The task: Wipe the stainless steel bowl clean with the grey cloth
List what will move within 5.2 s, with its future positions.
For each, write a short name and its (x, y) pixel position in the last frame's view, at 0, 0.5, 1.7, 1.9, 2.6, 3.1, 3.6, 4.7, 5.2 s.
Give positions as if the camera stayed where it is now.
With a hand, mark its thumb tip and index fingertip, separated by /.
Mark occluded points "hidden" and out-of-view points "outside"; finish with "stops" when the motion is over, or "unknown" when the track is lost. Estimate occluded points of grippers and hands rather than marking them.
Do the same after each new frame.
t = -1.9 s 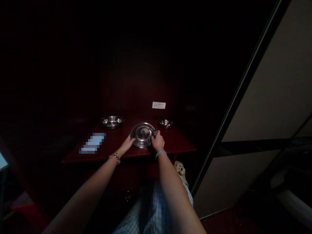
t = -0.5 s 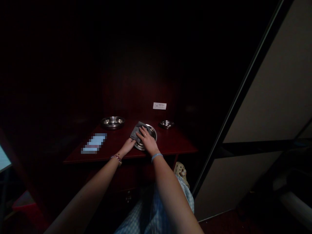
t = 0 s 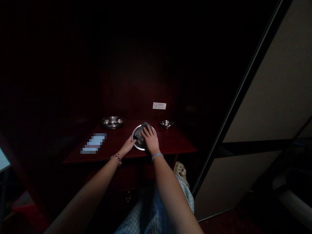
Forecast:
grey cloth: (141, 133) (146, 135) (141, 141) (141, 141) (138, 142) (141, 136) (144, 135) (141, 140) (140, 141)
left hand: (136, 139)/(138, 132) (137, 138)/(138, 134) (137, 136)/(138, 134) (137, 135)/(138, 135) (134, 133)/(136, 132) (134, 133)/(138, 134) (137, 135)/(139, 134) stops
right hand: (144, 137)/(141, 132) (147, 137)/(146, 134) (143, 142)/(144, 140) (142, 143)/(143, 141) (139, 144)/(136, 138) (139, 143)/(136, 135) (142, 141)/(142, 132) (141, 141)/(139, 138) (142, 137)/(141, 139)

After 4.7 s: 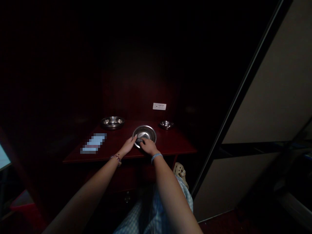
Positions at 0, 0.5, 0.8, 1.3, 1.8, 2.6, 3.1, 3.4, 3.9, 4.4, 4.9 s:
grey cloth: (141, 140) (140, 141) (140, 142) (151, 131) (155, 128) (150, 135) stops
left hand: (137, 136)/(139, 135) (137, 136)/(139, 136) (135, 135)/(137, 134) (131, 133)/(131, 129) (131, 133)/(132, 129) (131, 132)/(133, 131) (136, 135)/(133, 129) (139, 139)/(135, 130) (136, 139)/(135, 130) (135, 137)/(136, 134) (137, 137)/(137, 133)
right hand: (141, 142)/(139, 139) (142, 137)/(141, 140) (142, 136)/(141, 140) (155, 130)/(153, 127) (156, 130)/(157, 127) (149, 137)/(150, 136) stops

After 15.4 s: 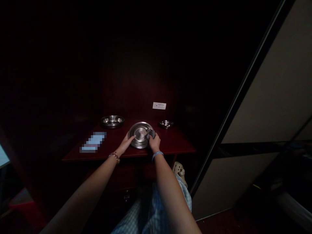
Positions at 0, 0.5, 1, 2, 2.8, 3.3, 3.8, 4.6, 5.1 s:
left hand: (136, 135)/(134, 129) (140, 140)/(135, 130) (137, 139)/(134, 129) (137, 137)/(137, 131) (137, 139)/(137, 133) (135, 138)/(136, 135) (137, 137)/(132, 128) (136, 140)/(135, 130) (135, 135)/(136, 131)

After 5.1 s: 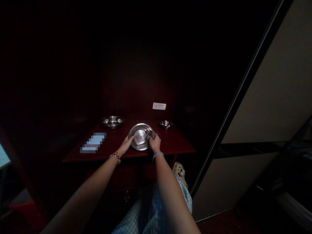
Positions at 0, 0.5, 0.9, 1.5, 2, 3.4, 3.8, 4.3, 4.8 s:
left hand: (135, 135)/(136, 132) (141, 140)/(140, 134) (138, 140)/(137, 133) (135, 139)/(136, 134) (139, 139)/(137, 131) (137, 141)/(138, 139) (139, 139)/(138, 133) (142, 142)/(143, 135) (137, 140)/(137, 137)

